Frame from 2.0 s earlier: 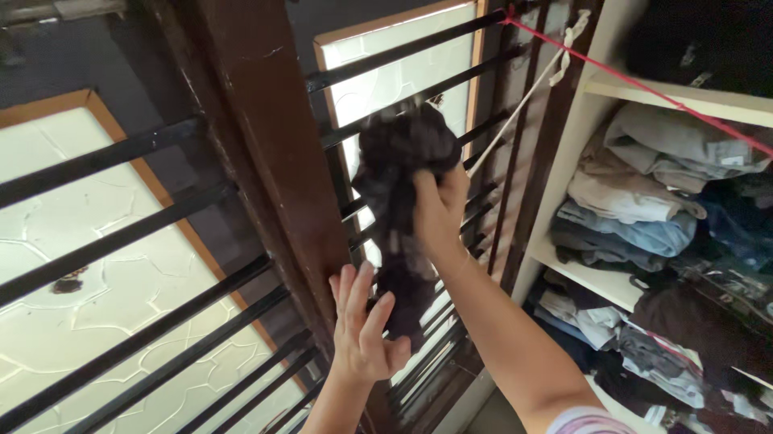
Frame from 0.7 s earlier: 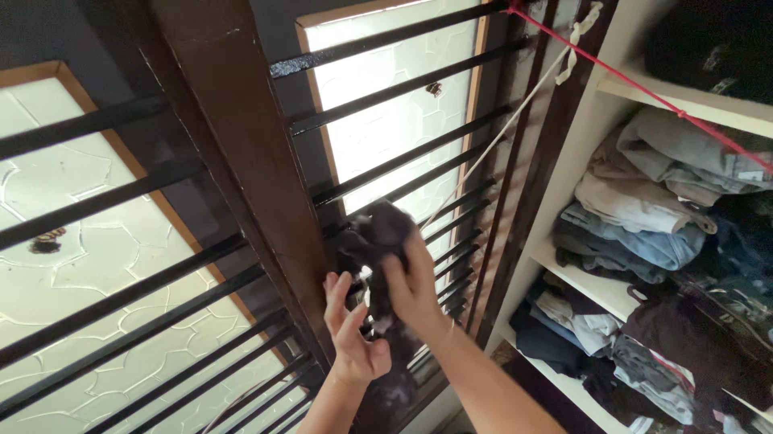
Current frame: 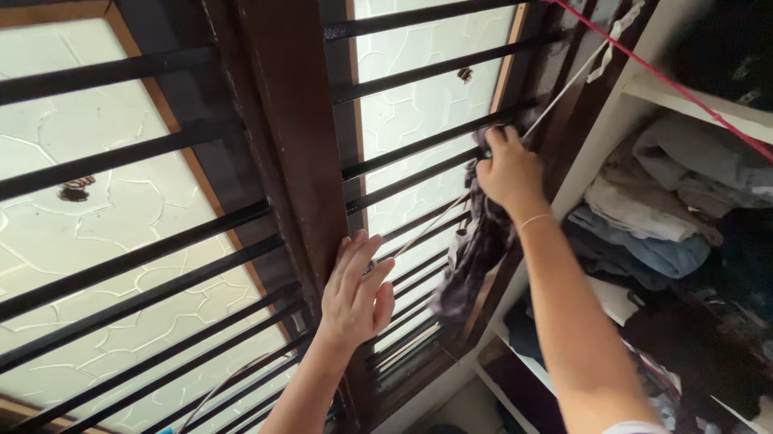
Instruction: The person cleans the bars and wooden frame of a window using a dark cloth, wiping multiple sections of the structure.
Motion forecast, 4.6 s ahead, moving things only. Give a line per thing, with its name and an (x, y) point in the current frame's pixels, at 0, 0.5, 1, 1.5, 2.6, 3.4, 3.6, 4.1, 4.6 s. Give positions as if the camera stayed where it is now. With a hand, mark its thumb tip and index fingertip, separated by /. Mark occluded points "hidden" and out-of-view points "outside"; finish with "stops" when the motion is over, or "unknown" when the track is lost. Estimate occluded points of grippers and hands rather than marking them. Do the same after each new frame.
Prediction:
dark patterned cloth: (478, 229) (390, 234) (495, 192) (541, 158) (512, 194) (509, 204) (497, 183) (495, 217) (496, 222)
white cord: (465, 199) (465, 199) (465, 199) (506, 154) (499, 154) (503, 137) (508, 132) (507, 135) (503, 139)
left hand: (382, 276)/(388, 259) (372, 276)/(383, 261) (374, 280)/(383, 263) (441, 251)/(440, 218) (456, 210)/(446, 169) (464, 204)/(459, 157) (463, 202)/(457, 156) (453, 195)/(448, 190) (448, 197)/(443, 192)
right hand: (489, 164)/(489, 142) (372, 212)/(366, 178) (541, 161)/(559, 135) (515, 164)/(524, 171) (507, 109)/(522, 94) (517, 80)/(516, 102) (483, 112)/(481, 124) (500, 165)/(513, 132) (509, 164)/(518, 144)

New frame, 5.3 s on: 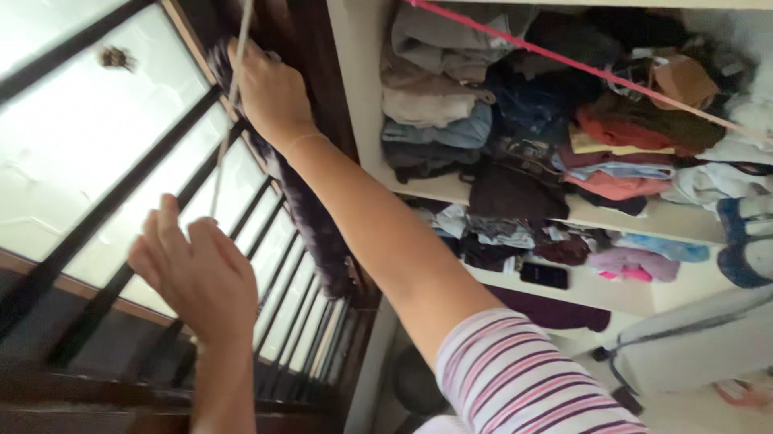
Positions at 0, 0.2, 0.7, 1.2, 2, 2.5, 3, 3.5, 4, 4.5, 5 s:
dark patterned cloth: (296, 193) (296, 189) (298, 198) (298, 175) (293, 219) (301, 200) (246, 261) (290, 216) (294, 205) (308, 194) (297, 209)
white cord: (230, 115) (228, 121) (219, 135) (227, 122) (229, 139) (222, 144) (218, 159) (215, 153) (213, 166) (208, 174) (223, 164)
left hand: (211, 223)/(211, 231) (207, 221)/(210, 229) (201, 223)/(209, 229) (213, 236)/(211, 237) (217, 253)/(208, 249) (217, 256)/(200, 247) (218, 259)/(196, 249) (223, 263)/(196, 246) (218, 262)/(197, 245) (212, 268)/(197, 255) (213, 269)/(208, 257)
right hand: (241, 68)/(235, 48) (249, 55)/(240, 31) (252, 71)/(248, 76) (247, 69)/(228, 46) (258, 150)/(253, 119) (269, 128)/(261, 110) (187, 223)/(187, 201) (252, 139)/(242, 121) (277, 120)/(269, 96) (260, 111)/(263, 60) (248, 109)/(237, 85)

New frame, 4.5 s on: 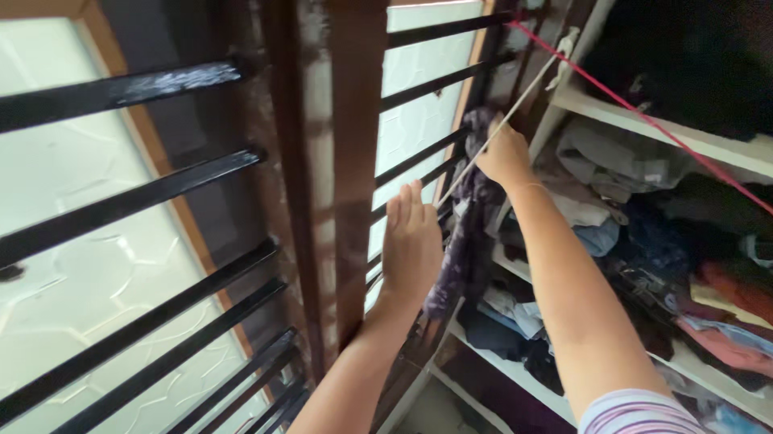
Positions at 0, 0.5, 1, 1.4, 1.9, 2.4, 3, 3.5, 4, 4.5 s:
dark patterned cloth: (469, 217) (465, 221) (457, 255) (443, 262) (465, 248) (432, 302) (474, 252) (467, 232) (439, 284) (467, 271)
white cord: (475, 159) (483, 158) (496, 172) (499, 174) (512, 181) (509, 184) (504, 182) (505, 174) (494, 179) (445, 229)
left hand: (432, 221)/(425, 208) (431, 222)/(430, 213) (451, 231)/(446, 226) (457, 251)/(448, 252) (473, 258)/(459, 259) (467, 253)/(455, 257) (467, 260)/(453, 261) (465, 259)/(452, 261) (442, 243)/(435, 253) (433, 255)/(427, 256)
right hand: (474, 143)/(497, 113) (476, 138)/(480, 120) (439, 177)/(445, 145) (459, 197)/(460, 190) (452, 195)/(455, 172) (422, 215)/(418, 198) (480, 187)/(492, 160) (476, 157)/(481, 142) (414, 233)/(418, 207) (493, 174)/(506, 154)

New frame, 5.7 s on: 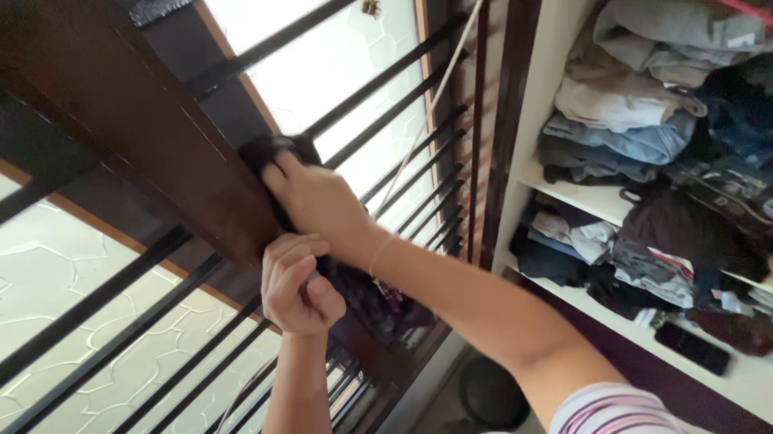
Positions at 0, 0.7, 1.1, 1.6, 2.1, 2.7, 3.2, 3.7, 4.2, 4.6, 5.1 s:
dark patterned cloth: (344, 265) (365, 272) (352, 282) (363, 296) (389, 305) (364, 288) (363, 243) (400, 243) (406, 230) (436, 198) (442, 196)
left hand: (319, 276)/(303, 256) (310, 275)/(292, 254) (309, 284)/(292, 249) (313, 291)/(295, 257) (317, 283)/(297, 252) (324, 272)/(303, 243) (332, 267)/(315, 240) (336, 272)/(323, 242) (329, 239)/(332, 232) (333, 239)/(335, 231) (329, 243)/(326, 235)
right hand: (283, 197)/(276, 179) (299, 212)/(288, 201) (315, 238)/(306, 223) (332, 257)/(325, 246) (322, 249)/(317, 242) (347, 258)/(349, 253) (358, 236)/(355, 234) (420, 215)/(408, 201) (387, 192)/(392, 165) (436, 123)/(439, 104) (442, 127)/(447, 118)

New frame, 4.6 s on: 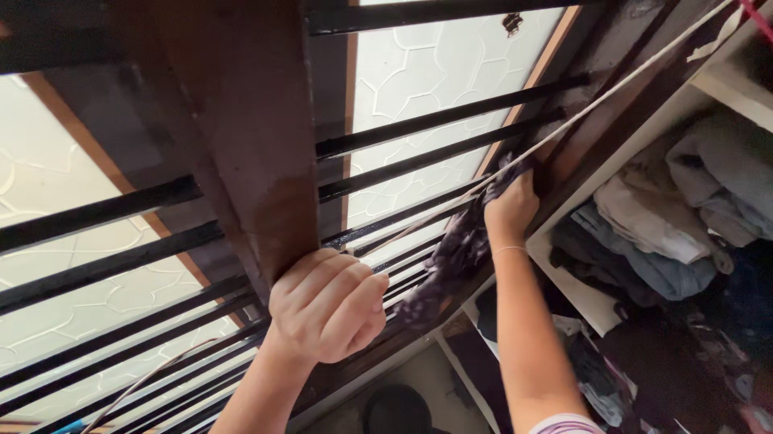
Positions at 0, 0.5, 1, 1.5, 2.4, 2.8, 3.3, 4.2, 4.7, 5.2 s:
dark patterned cloth: (461, 247) (466, 246) (441, 267) (370, 307) (469, 260) (451, 268) (467, 266) (354, 322) (422, 283) (457, 268)
left hand: (371, 279)/(378, 271) (365, 282)/(368, 274) (361, 287)/(372, 283) (361, 299)/(370, 292) (365, 310)/(363, 305) (359, 312)/(359, 306) (360, 314)/(359, 308) (353, 318)/(361, 310) (359, 315)/(367, 306) (350, 311)/(359, 306)
right hand: (500, 173)/(514, 156) (501, 178)/(511, 171) (463, 196)/(475, 182) (367, 250)/(375, 219) (502, 202)/(518, 186) (490, 195)/(507, 180) (494, 207)/(503, 187) (347, 268)/(353, 260) (436, 245)/(454, 225) (475, 210)/(491, 201)

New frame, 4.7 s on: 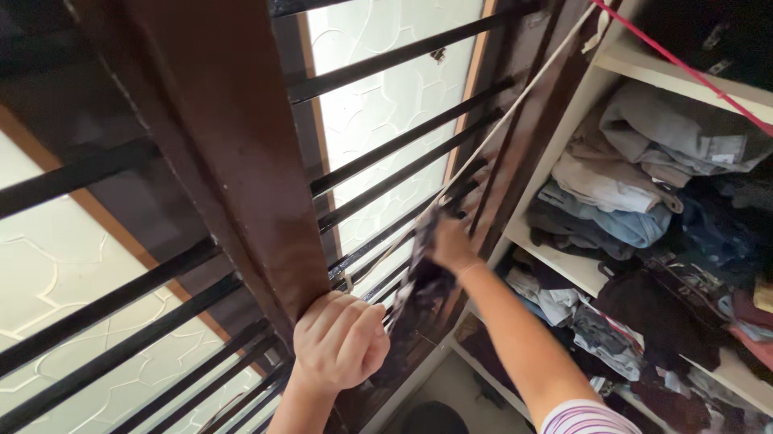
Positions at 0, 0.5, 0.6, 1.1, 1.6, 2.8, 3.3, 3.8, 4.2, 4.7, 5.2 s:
dark patterned cloth: (420, 283) (446, 261) (443, 268) (407, 303) (363, 319) (356, 337) (388, 335) (452, 256) (442, 277) (382, 303) (373, 328)
left hand: (373, 314)/(378, 304) (366, 313)/(372, 306) (365, 314)/(371, 307) (370, 334)/(376, 320) (360, 360)/(359, 322) (368, 346)/(361, 310) (373, 333)/(369, 306) (372, 330)/(372, 305) (377, 325)/(378, 305) (380, 328)/(377, 304) (378, 335)/(372, 311)
right hand: (422, 246)/(433, 224) (448, 207)/(459, 195) (449, 208)/(461, 194) (389, 261)/(396, 244) (339, 344)/(346, 322) (358, 348)/(352, 333) (390, 287)/(393, 279) (460, 230)/(463, 214) (452, 220)/(456, 211) (364, 298)/(365, 293) (344, 338)/(343, 328)

